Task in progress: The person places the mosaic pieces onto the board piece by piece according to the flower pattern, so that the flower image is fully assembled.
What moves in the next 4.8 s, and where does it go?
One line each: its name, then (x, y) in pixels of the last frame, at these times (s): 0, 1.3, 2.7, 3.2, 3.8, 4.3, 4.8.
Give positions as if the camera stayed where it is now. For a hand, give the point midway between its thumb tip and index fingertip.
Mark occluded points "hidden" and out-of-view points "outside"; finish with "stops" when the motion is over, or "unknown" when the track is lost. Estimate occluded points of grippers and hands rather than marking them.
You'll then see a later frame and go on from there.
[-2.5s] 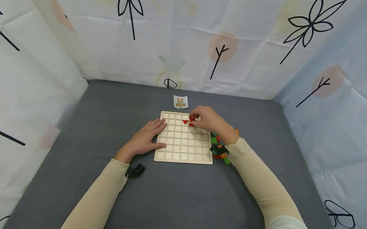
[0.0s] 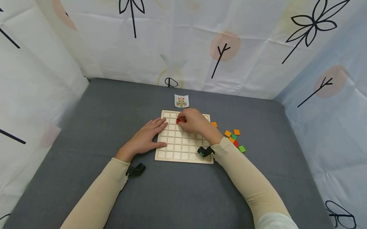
right hand: (177, 121) (208, 117) (212, 125) (212, 125) (213, 125) (213, 124) (210, 123)

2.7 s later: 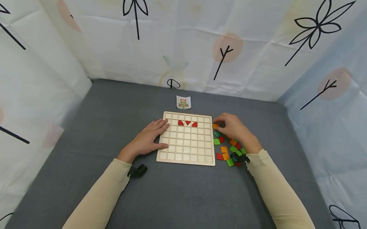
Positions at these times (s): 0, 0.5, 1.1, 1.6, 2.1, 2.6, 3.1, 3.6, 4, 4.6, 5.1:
orange square mosaic piece: (216, 127) (216, 127) (216, 127) (217, 125) (213, 122) (207, 122) (201, 121) (194, 123) (190, 123) (185, 125) (181, 127)
right hand: (214, 127) (214, 127) (215, 127) (215, 126) (212, 124) (206, 124) (200, 123) (192, 124) (189, 125) (183, 126) (180, 128)

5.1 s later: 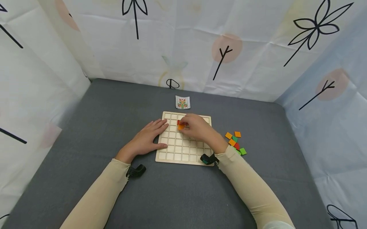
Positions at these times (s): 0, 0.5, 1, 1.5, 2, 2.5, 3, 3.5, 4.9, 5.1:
right hand: (179, 128) (178, 129) (179, 130) (188, 127) (202, 125) (211, 123) (219, 124) (229, 127) (229, 135) (228, 136)

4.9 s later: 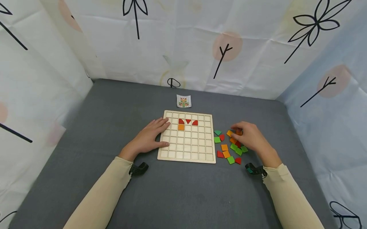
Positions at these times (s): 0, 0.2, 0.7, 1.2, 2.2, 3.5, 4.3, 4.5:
orange square mosaic piece: (230, 134) (230, 134) (230, 133) (229, 133) (229, 131) (227, 128) (218, 126) (216, 125)
right hand: (230, 133) (229, 134) (229, 135) (228, 135) (229, 133) (226, 130) (217, 128) (214, 127)

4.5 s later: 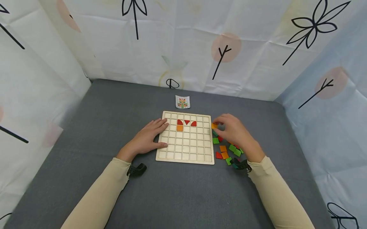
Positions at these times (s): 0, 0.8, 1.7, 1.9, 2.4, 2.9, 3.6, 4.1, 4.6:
orange square mosaic piece: (214, 126) (204, 125) (193, 125) (192, 126) (188, 127) stops
right hand: (213, 128) (203, 127) (192, 127) (190, 128) (185, 128) (185, 129) (187, 128) (203, 124) (222, 121)

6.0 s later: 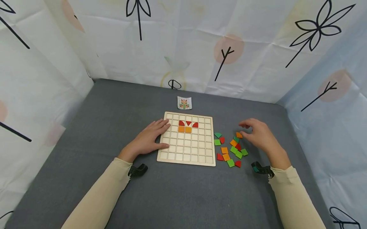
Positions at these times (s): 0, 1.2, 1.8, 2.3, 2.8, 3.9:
orange square mosaic piece: (239, 135) (239, 135) (240, 132) (237, 128) (232, 126) (218, 124)
right hand: (240, 131) (239, 137) (240, 135) (238, 131) (233, 129) (217, 126)

